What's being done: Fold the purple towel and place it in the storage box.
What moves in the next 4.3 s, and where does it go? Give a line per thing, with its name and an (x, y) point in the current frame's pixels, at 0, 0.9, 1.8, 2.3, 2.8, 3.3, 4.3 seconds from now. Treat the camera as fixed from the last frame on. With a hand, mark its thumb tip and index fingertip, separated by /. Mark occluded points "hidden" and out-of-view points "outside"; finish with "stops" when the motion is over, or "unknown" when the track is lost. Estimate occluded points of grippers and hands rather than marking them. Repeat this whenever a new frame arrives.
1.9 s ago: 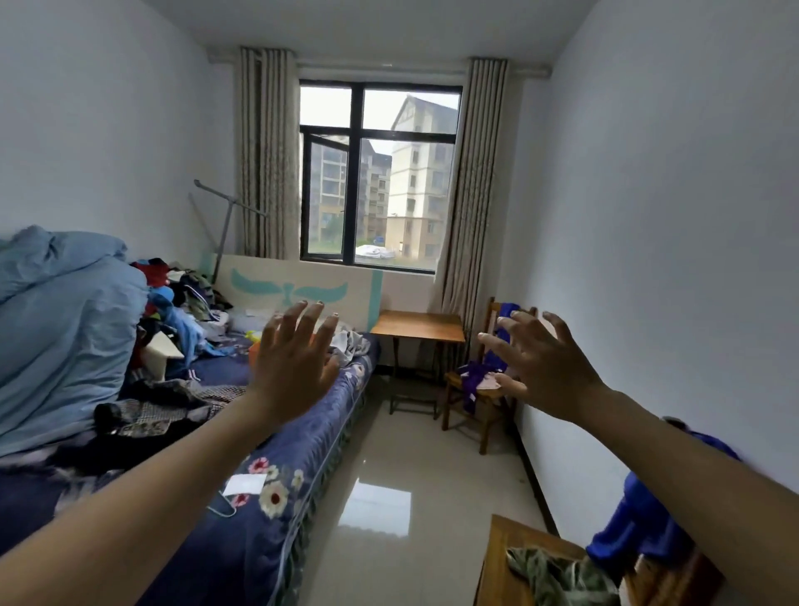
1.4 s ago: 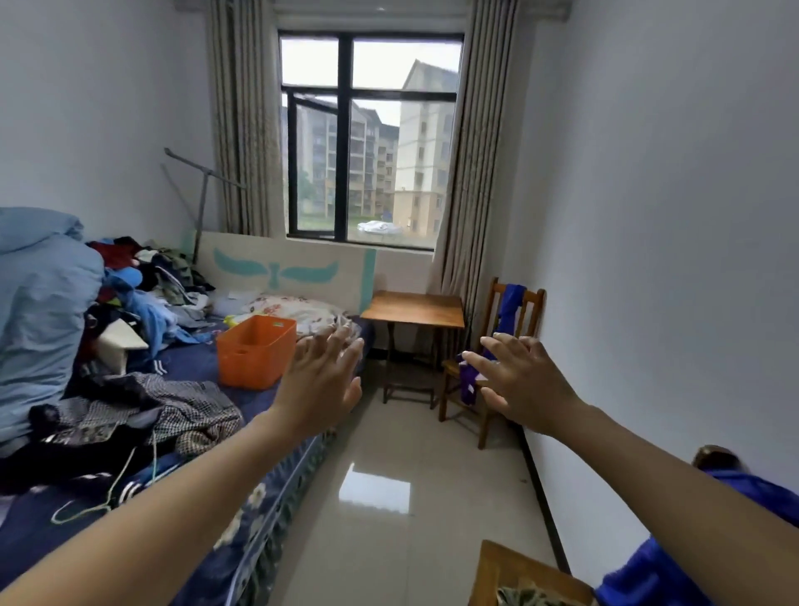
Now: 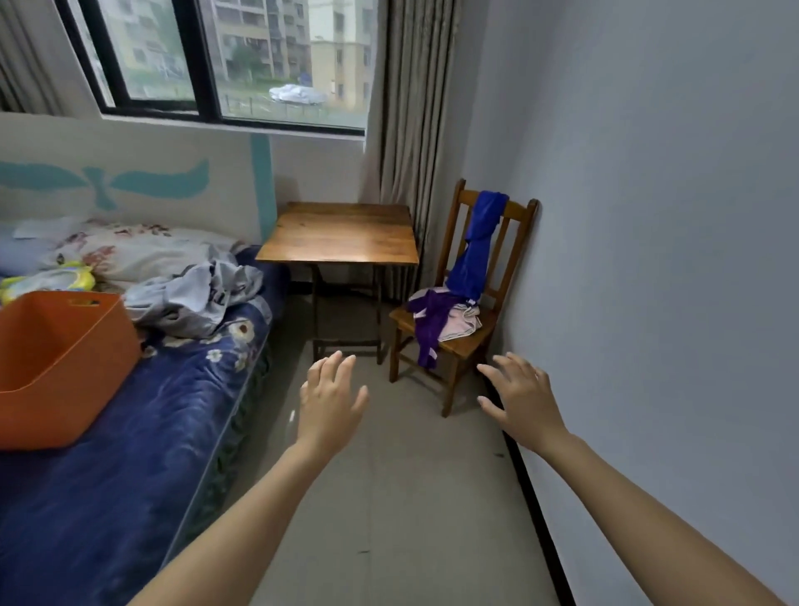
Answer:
purple towel: (431, 319) (431, 319) (431, 319) (431, 319) (431, 319) (432, 316) (451, 234)
left hand: (362, 383)/(349, 351) (407, 308)/(401, 299) (429, 289)/(420, 287) (430, 287)/(423, 288) (441, 313)/(435, 314) (438, 307)/(424, 307) (455, 199)/(454, 200)
right hand: (481, 401)/(485, 379) (480, 315)/(481, 304) (481, 289)/(477, 285) (469, 290)/(466, 289) (466, 308)/(462, 307) (444, 309)/(441, 303) (456, 225)/(447, 219)

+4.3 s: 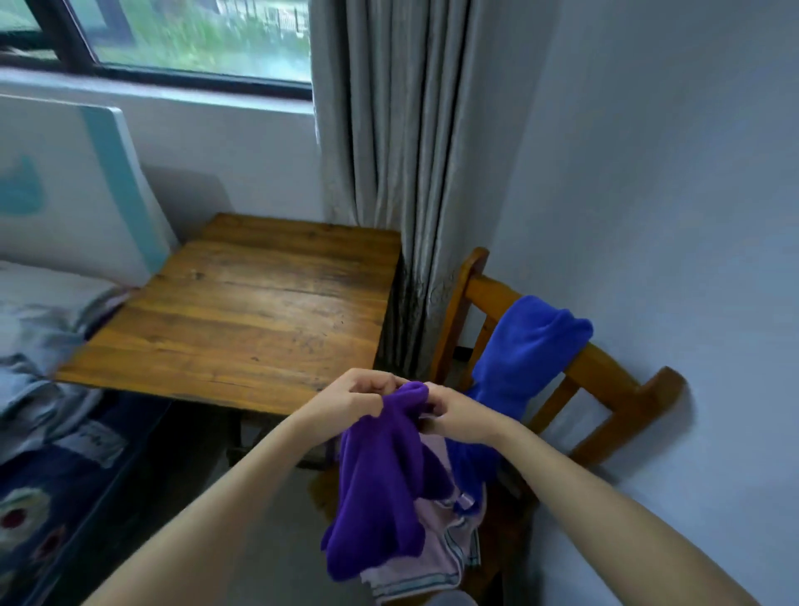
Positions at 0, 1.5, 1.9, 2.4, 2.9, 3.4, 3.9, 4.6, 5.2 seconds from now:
purple towel: (381, 481) (414, 453) (408, 472) (396, 441) (382, 405) (388, 337) (424, 478) (412, 552) (405, 526)
left hand: (384, 418)/(381, 416) (412, 348)/(415, 337) (413, 356)/(419, 359) (336, 325)/(337, 330) (258, 253)/(254, 254) (155, 171)/(128, 175) (232, 433)/(211, 457) (307, 539)/(304, 518) (349, 481)/(351, 479)
right hand: (412, 430)/(389, 406) (419, 360)/(414, 356) (410, 386)/(404, 380) (464, 424)/(454, 409) (521, 365)/(516, 360) (583, 211)/(605, 192) (588, 420)/(593, 381) (506, 541)/(517, 521) (446, 476)/(444, 475)

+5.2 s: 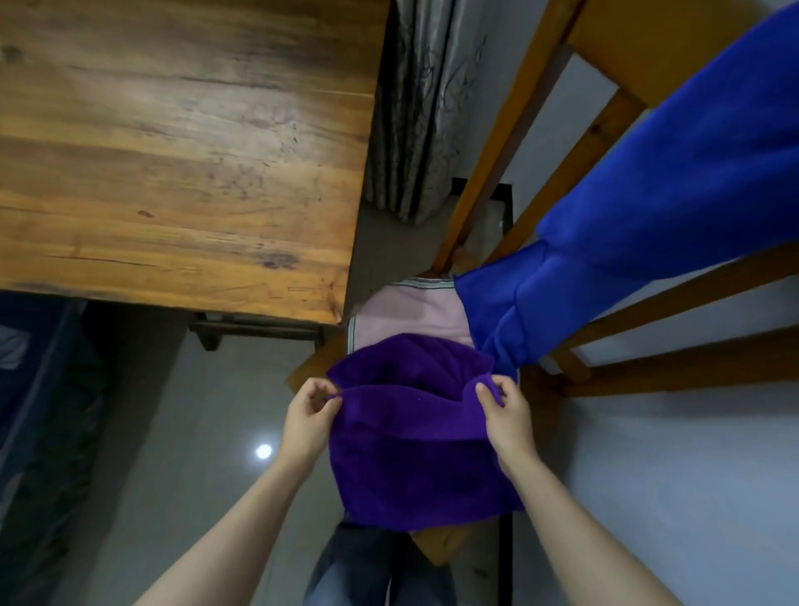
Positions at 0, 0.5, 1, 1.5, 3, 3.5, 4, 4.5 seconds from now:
purple towel: (418, 437) (416, 423) (415, 423) (418, 428) (418, 479) (418, 464) (409, 444) (421, 438)
left hand: (338, 400)/(339, 401) (338, 378)/(342, 377) (344, 370)/(345, 368) (331, 373)/(332, 368) (219, 514)/(224, 508) (290, 527)/(295, 516) (319, 483)/(323, 472) (390, 407)/(386, 378)
right hand: (478, 384)/(476, 383) (482, 361)/(483, 359) (487, 363)/(487, 364) (497, 369)/(500, 367) (615, 440)/(615, 450) (554, 471)/(551, 465) (492, 454)/(488, 455) (467, 377)/(484, 367)

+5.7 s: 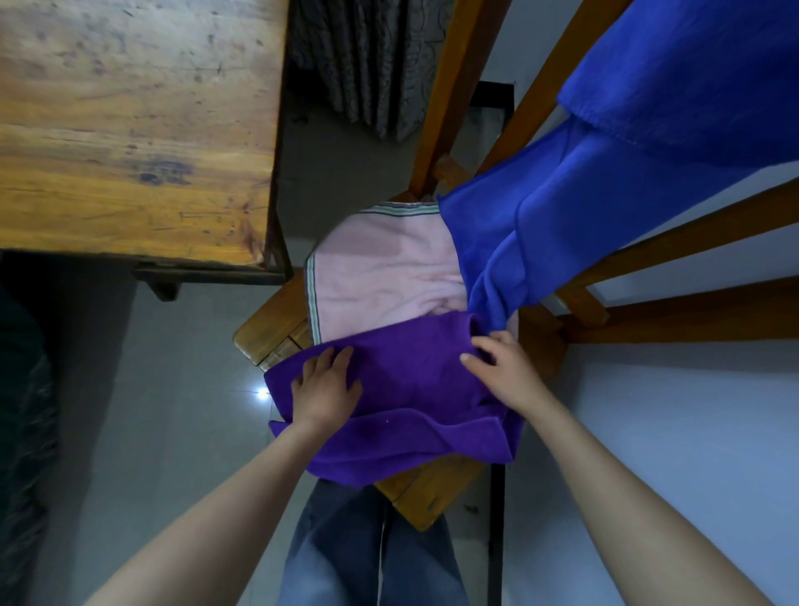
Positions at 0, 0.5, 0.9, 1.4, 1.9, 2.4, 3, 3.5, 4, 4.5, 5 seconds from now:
purple towel: (399, 397) (399, 395) (396, 395) (403, 405) (397, 403) (402, 414) (396, 447) (385, 405) (391, 391) (391, 392) (381, 434)
left hand: (358, 376)/(346, 341) (349, 382)/(343, 359) (370, 441)/(366, 400) (357, 425)/(362, 416) (381, 468)/(380, 461) (299, 539)/(305, 507) (238, 577)/(242, 571) (245, 410)/(249, 403) (263, 369)/(267, 363) (261, 384)/(259, 367) (186, 473)/(170, 458)
right hand: (462, 353)/(465, 336) (519, 347)/(533, 330) (479, 389)/(498, 366) (477, 428)/(489, 406) (400, 477)/(406, 448) (541, 488)/(525, 470) (558, 531)/(556, 522) (503, 354)/(503, 347) (481, 320)/(479, 315) (501, 333)/(500, 307) (581, 435)/(569, 418)

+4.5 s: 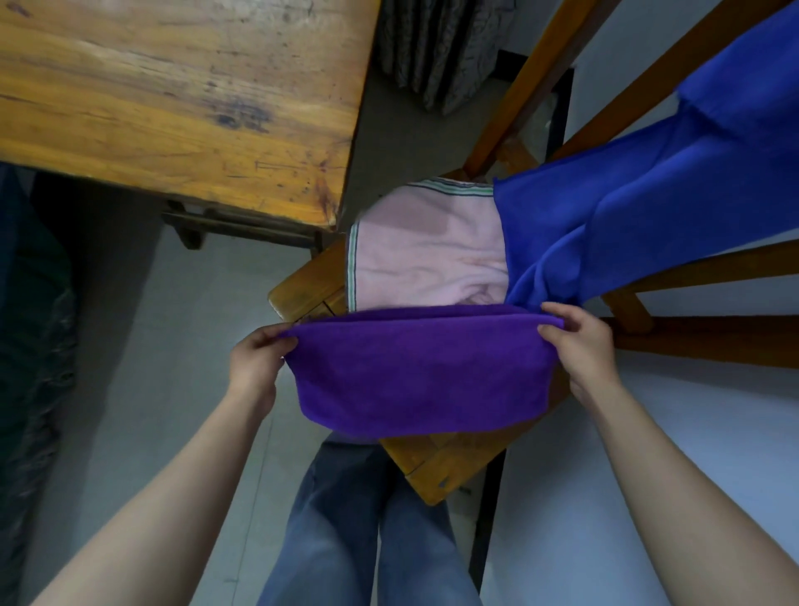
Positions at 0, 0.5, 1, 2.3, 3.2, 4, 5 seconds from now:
purple towel: (422, 370) (423, 411) (448, 398) (383, 403) (374, 413) (377, 442) hidden
left hand: (294, 345)/(294, 327) (227, 423)/(214, 407) (292, 464)/(295, 443) (311, 401)/(324, 385) (345, 370)/(318, 346) (331, 435)/(348, 398) unknown
right hand: (541, 327)/(542, 301) (619, 439)/(610, 421) (621, 453)/(616, 434) (388, 446)/(385, 419) (408, 385)/(421, 357) (421, 418)/(412, 381) unknown

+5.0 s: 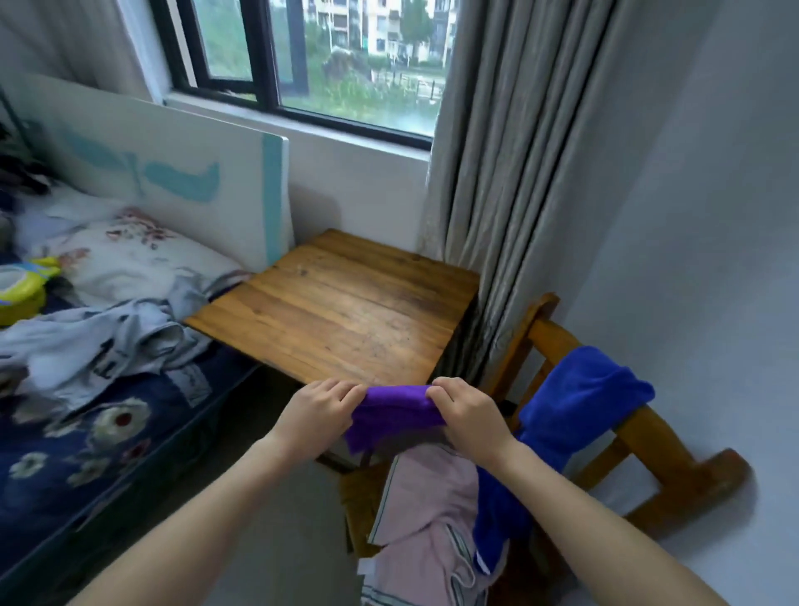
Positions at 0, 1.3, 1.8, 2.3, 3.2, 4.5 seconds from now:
purple towel: (393, 412) outside outside outside outside outside
left hand: (348, 414)/(362, 393) outside outside outside outside outside
right hand: (438, 414)/(431, 398) outside outside outside outside outside

